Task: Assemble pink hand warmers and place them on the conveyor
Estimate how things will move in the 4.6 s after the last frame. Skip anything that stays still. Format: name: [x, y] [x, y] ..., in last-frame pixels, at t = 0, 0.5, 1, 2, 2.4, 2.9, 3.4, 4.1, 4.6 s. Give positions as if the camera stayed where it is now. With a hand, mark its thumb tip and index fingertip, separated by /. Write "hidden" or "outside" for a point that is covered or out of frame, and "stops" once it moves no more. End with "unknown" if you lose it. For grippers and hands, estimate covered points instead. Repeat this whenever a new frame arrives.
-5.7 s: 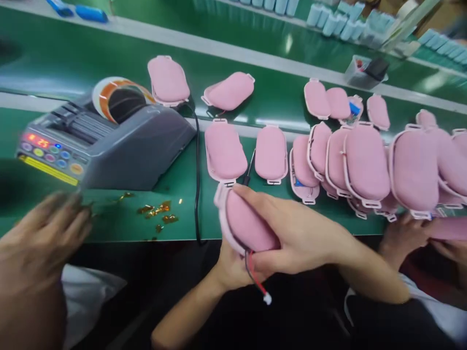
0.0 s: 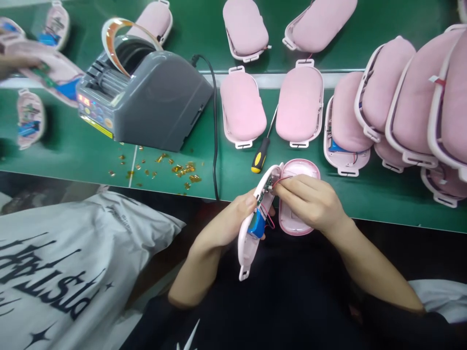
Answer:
pink hand warmer: [274, 211] [273, 212] [294, 204] [286, 219] [284, 220] [277, 230] [279, 238] [294, 192] [287, 185]
left hand: [259, 193]/[271, 207] [257, 215]/[275, 199] [274, 269]/[270, 186] [277, 269]/[269, 189] [280, 265]/[268, 189] [285, 281]/[280, 192] unknown
right hand: [280, 192]/[273, 190] [280, 194]/[291, 168] [303, 210]/[338, 171] [300, 231]/[308, 198] [293, 235]/[295, 202] [296, 241]/[294, 190] [288, 248]/[278, 233] [301, 205]/[302, 188] [306, 203]/[303, 194]

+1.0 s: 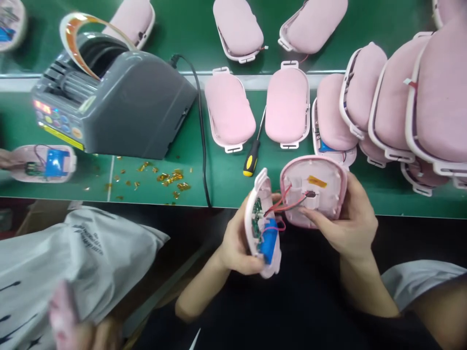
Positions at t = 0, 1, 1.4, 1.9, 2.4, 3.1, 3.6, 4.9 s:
pink hand warmer: [288, 206] [282, 222] [279, 223] [273, 234] [277, 244] [288, 194] [280, 187] [284, 190]
left hand: [273, 274]/[263, 189] [276, 273]/[262, 192] [279, 268]/[262, 192] [285, 284]/[273, 195] unknown
right hand: [297, 210]/[329, 170] [297, 233]/[303, 202] [290, 237]/[290, 207] [294, 244]/[288, 193] [287, 253]/[276, 239] [296, 206]/[295, 190] [299, 203]/[296, 195] [294, 213]/[294, 194]

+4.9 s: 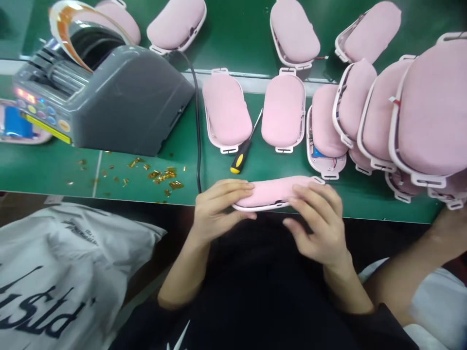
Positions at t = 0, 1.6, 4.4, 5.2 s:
pink hand warmer: [276, 193] [313, 186] [415, 35] [415, 35]
pink hand warmer: [371, 33] [371, 33] [263, 215] [261, 214]
left hand: [260, 217]/[256, 195] [221, 209]/[192, 187] unknown
right hand: [285, 215]/[285, 198] [368, 223]/[403, 223] [289, 180]/[276, 176] [270, 195]/[271, 200]

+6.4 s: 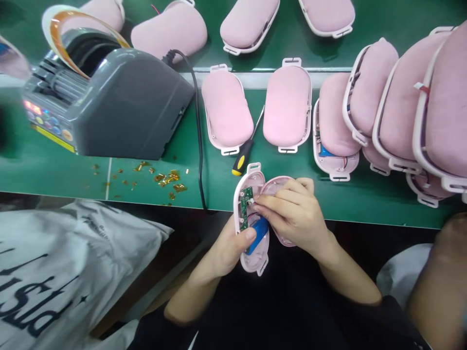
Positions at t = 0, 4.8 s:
pink hand warmer: [263, 216] [266, 197]

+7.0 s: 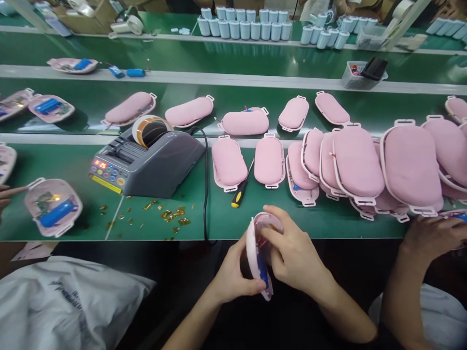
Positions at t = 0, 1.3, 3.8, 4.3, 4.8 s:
pink hand warmer: [263, 253] [255, 247] hidden [294, 230] [282, 240]
right hand: [273, 243]/[256, 233] [268, 252]/[254, 225] unknown

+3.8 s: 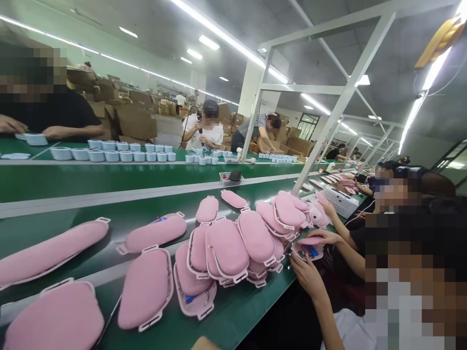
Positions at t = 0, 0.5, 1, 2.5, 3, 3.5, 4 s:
pink hand warmer: hidden outside outside outside outside outside [135, 271]

